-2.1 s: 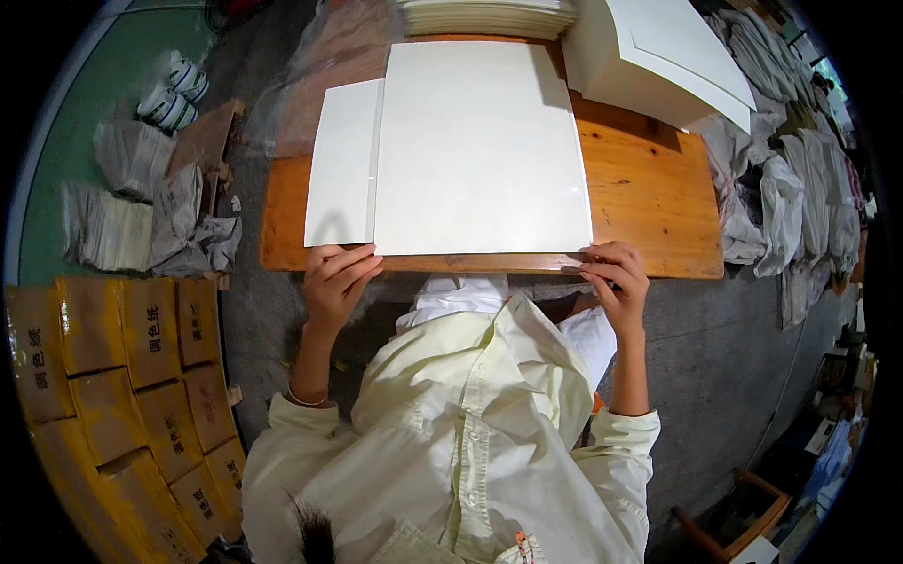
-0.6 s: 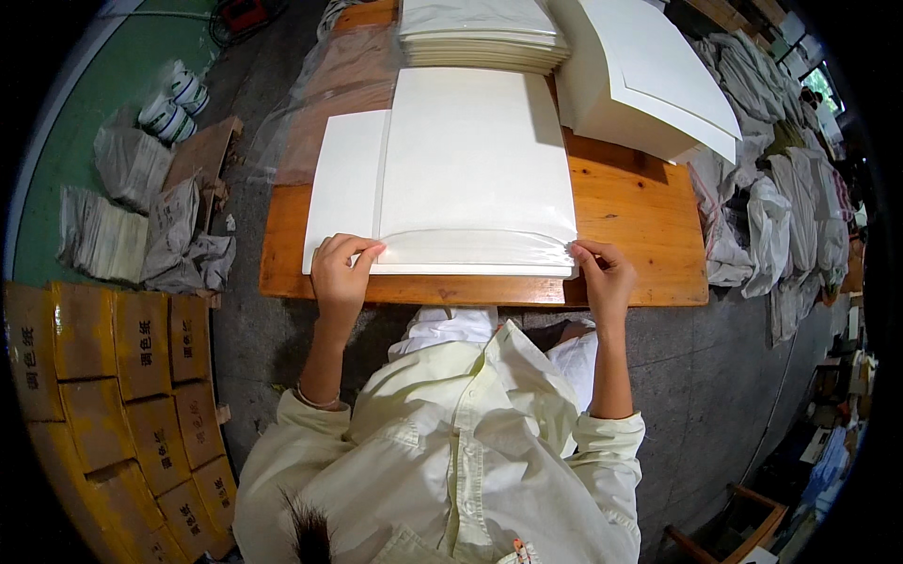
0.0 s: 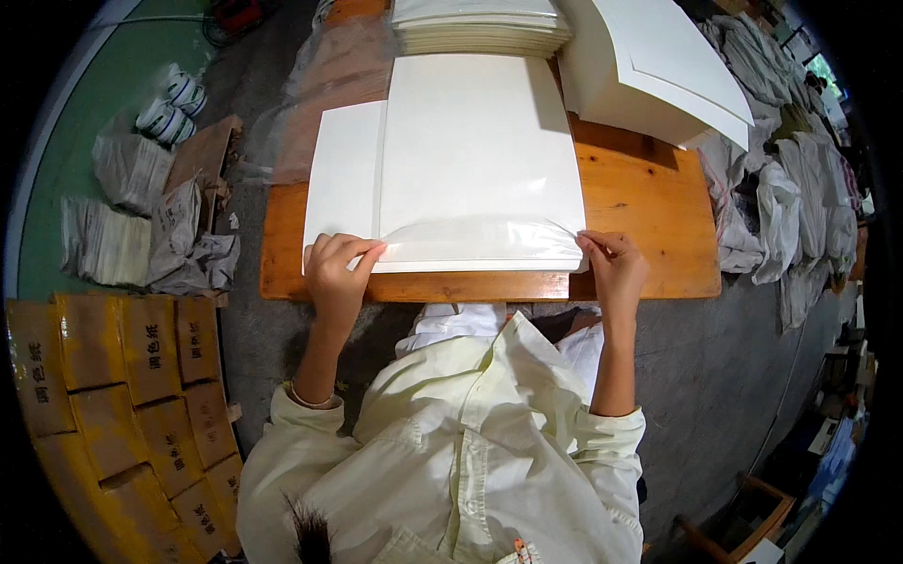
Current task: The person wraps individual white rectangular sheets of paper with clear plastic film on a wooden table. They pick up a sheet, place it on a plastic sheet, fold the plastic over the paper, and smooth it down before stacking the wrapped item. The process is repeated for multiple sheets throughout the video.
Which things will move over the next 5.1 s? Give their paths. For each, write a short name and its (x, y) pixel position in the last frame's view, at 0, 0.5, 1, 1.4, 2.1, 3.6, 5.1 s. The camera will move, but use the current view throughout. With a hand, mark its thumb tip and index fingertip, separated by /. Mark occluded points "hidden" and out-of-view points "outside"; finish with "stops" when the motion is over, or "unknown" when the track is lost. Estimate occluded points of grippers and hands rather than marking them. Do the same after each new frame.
white paper pack in clear plastic sleeve: (480, 158) (482, 163) (483, 157) (483, 151) (481, 151) (496, 155) outside
left hand: (379, 248)/(373, 247) (374, 248)/(374, 246) (372, 252)/(370, 243) (523, 304)/(523, 266) (444, 274)/(415, 207) (403, 238)/(396, 208) (397, 210)/(393, 195)
right hand: (583, 242)/(589, 237) (580, 244)/(591, 234) (574, 249)/(573, 239) (580, 255)/(575, 242) (527, 258)/(548, 219) (572, 262)/(564, 251) (536, 19)/(534, 25)

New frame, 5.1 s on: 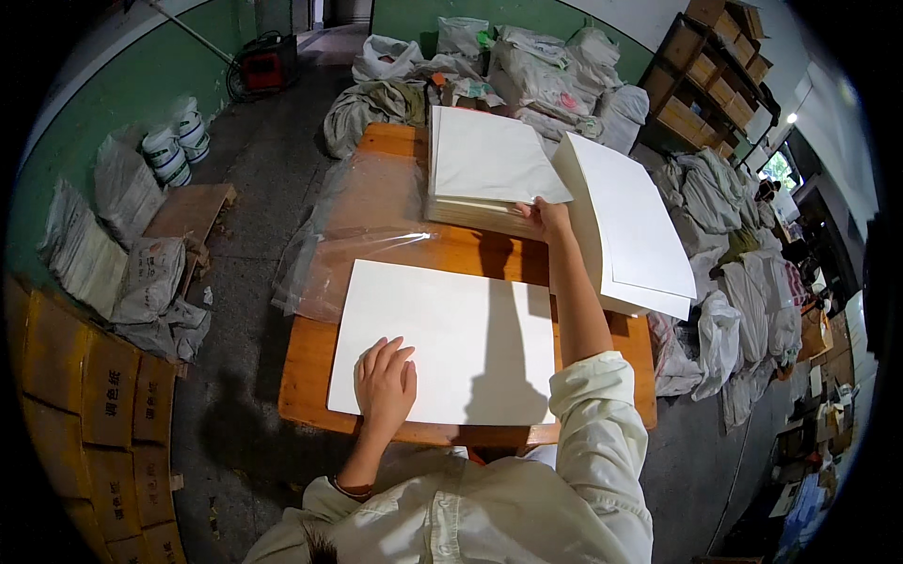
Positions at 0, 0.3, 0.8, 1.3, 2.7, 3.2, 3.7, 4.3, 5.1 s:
white paper pack in clear plastic sleeve: (490, 157) (497, 185) stops
stack of loose white paper sheets: (444, 340) (444, 340) (444, 340) (512, 350) (513, 342) stops
left hand: (409, 365)/(408, 351) (409, 366)/(406, 352) (486, 403)/(482, 365) (487, 432)/(500, 382) (482, 412)/(502, 389) (483, 412)/(504, 386) (482, 413)/(503, 379) (488, 428)/(506, 384) (480, 408)/(496, 378)
right hand: (534, 196)/(532, 200) (532, 252)/(530, 247) (544, 388)/(550, 365) (536, 409)/(547, 367) (535, 413)/(545, 371) (537, 414)/(546, 372) (536, 412)/(546, 372) (534, 410)/(546, 372) (539, 412)/(553, 368)

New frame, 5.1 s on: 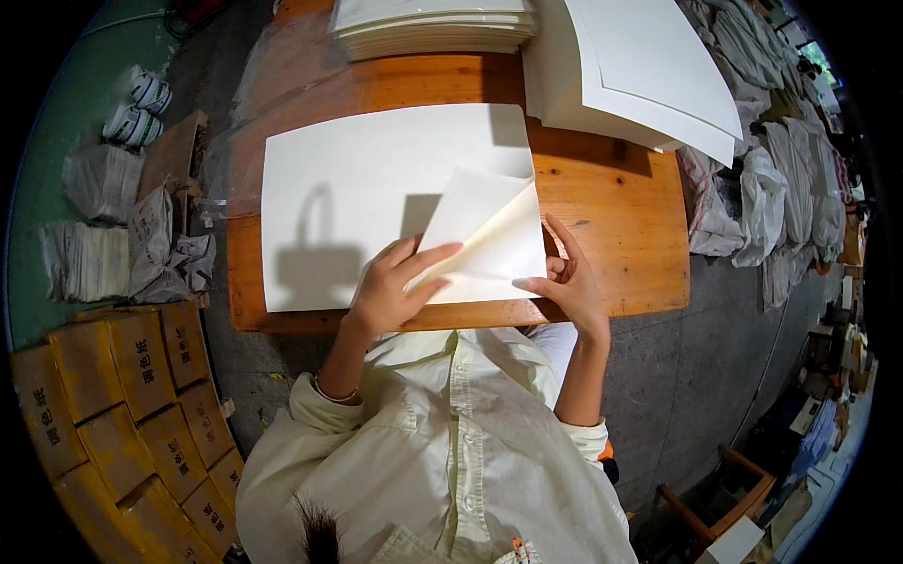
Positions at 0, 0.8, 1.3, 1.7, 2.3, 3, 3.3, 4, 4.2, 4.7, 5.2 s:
left hand: (440, 283)/(451, 242) (444, 284)/(462, 245) (450, 289)/(465, 249) (444, 282)/(448, 249) (453, 299)/(466, 263) (456, 307)/(463, 260) (443, 286)/(449, 260) (445, 284)/(462, 266) (449, 291)/(459, 269) (453, 297)/(463, 269) (449, 288)/(462, 265)
right hand: (523, 284)/(546, 220) (526, 282)/(543, 222) (527, 282)/(542, 226) (530, 283)/(548, 220) (548, 263)/(534, 264) (529, 266)/(538, 279) (528, 266)/(537, 277) (527, 268)/(539, 283) (525, 268)/(537, 282) (528, 272)/(531, 280) (533, 281)/(538, 230)

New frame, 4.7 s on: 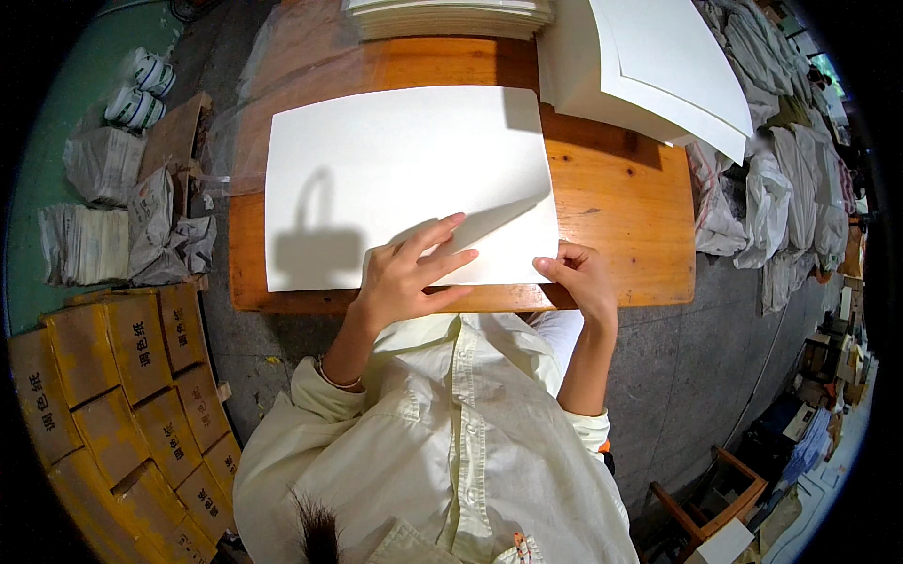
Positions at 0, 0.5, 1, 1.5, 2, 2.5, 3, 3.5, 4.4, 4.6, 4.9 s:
left hand: (461, 281)/(472, 252) (456, 271)/(471, 248) (442, 250)/(463, 236) (450, 258)/(468, 239) (457, 274)/(475, 244) (465, 292)/(482, 238) (463, 288)/(479, 239) (457, 270)/(467, 233) (454, 271)/(463, 236) (448, 263)/(454, 239) (449, 257)/(464, 238)
right hand: (536, 258)/(539, 266) (542, 268)/(548, 216) (553, 257)/(571, 215) (540, 268)/(551, 228) (569, 254)/(556, 227) (536, 272)/(560, 223) (532, 263)/(558, 212) (533, 265)/(561, 209) (536, 269)/(556, 210) (537, 272)/(557, 212) (532, 262)/(556, 211)

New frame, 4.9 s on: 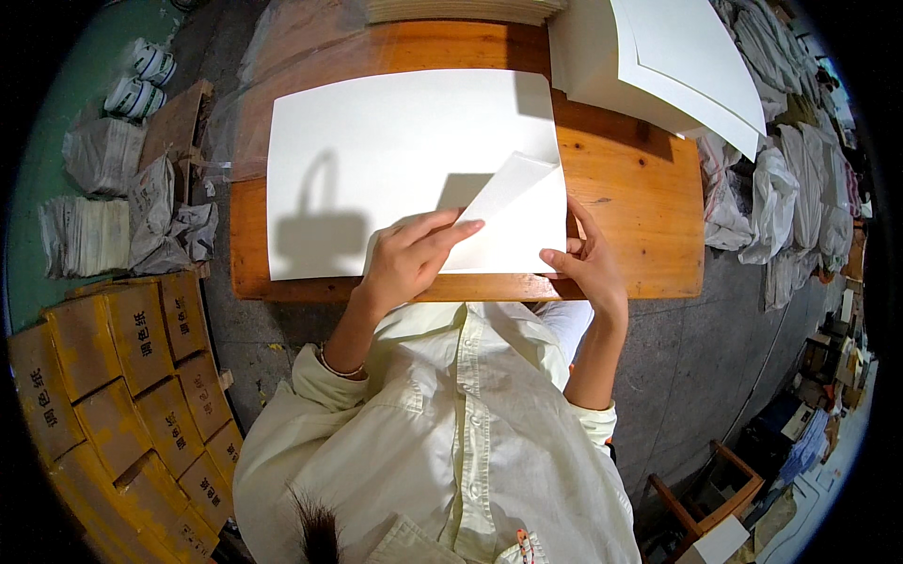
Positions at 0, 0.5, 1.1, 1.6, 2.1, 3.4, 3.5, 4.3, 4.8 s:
left hand: (458, 245)/(474, 225) (454, 243)/(466, 222) (460, 253)/(481, 225) (467, 265)/(487, 231) (462, 249)/(484, 223) (466, 257)/(487, 232) (465, 257)/(484, 229) (457, 245)/(466, 226) (471, 274)/(487, 243)

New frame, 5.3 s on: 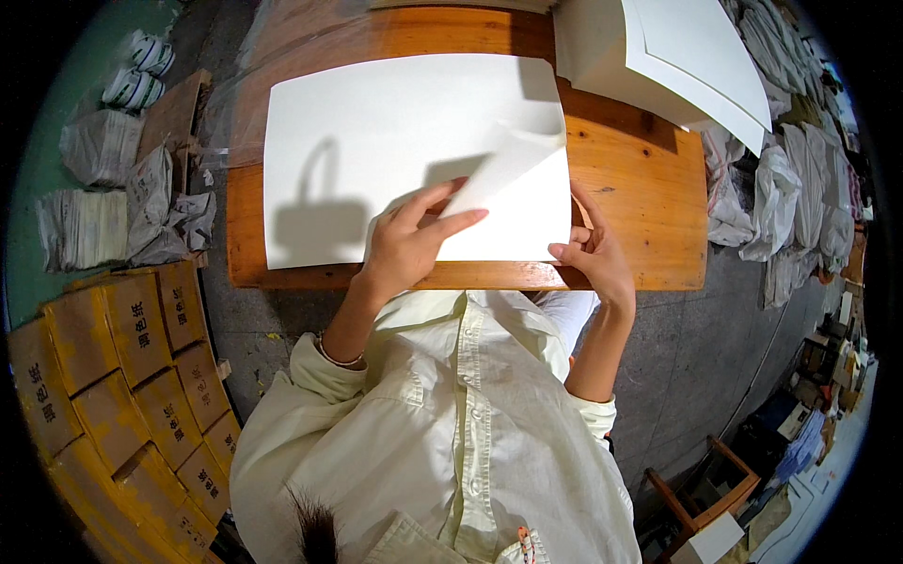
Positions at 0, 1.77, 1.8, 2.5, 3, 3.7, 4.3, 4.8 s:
left hand: (457, 227)/(481, 208) (470, 245)/(495, 221) (472, 249)/(495, 222) (446, 219)/(483, 209) (453, 223)/(483, 215) (468, 239)/(485, 214) (464, 233)/(486, 214) (463, 231)/(488, 216)
right hand: (549, 247)/(570, 190) (550, 241)/(567, 190) (551, 240)/(568, 190) (561, 242)/(587, 196) (555, 247)/(575, 186) (551, 251)/(569, 191) stops

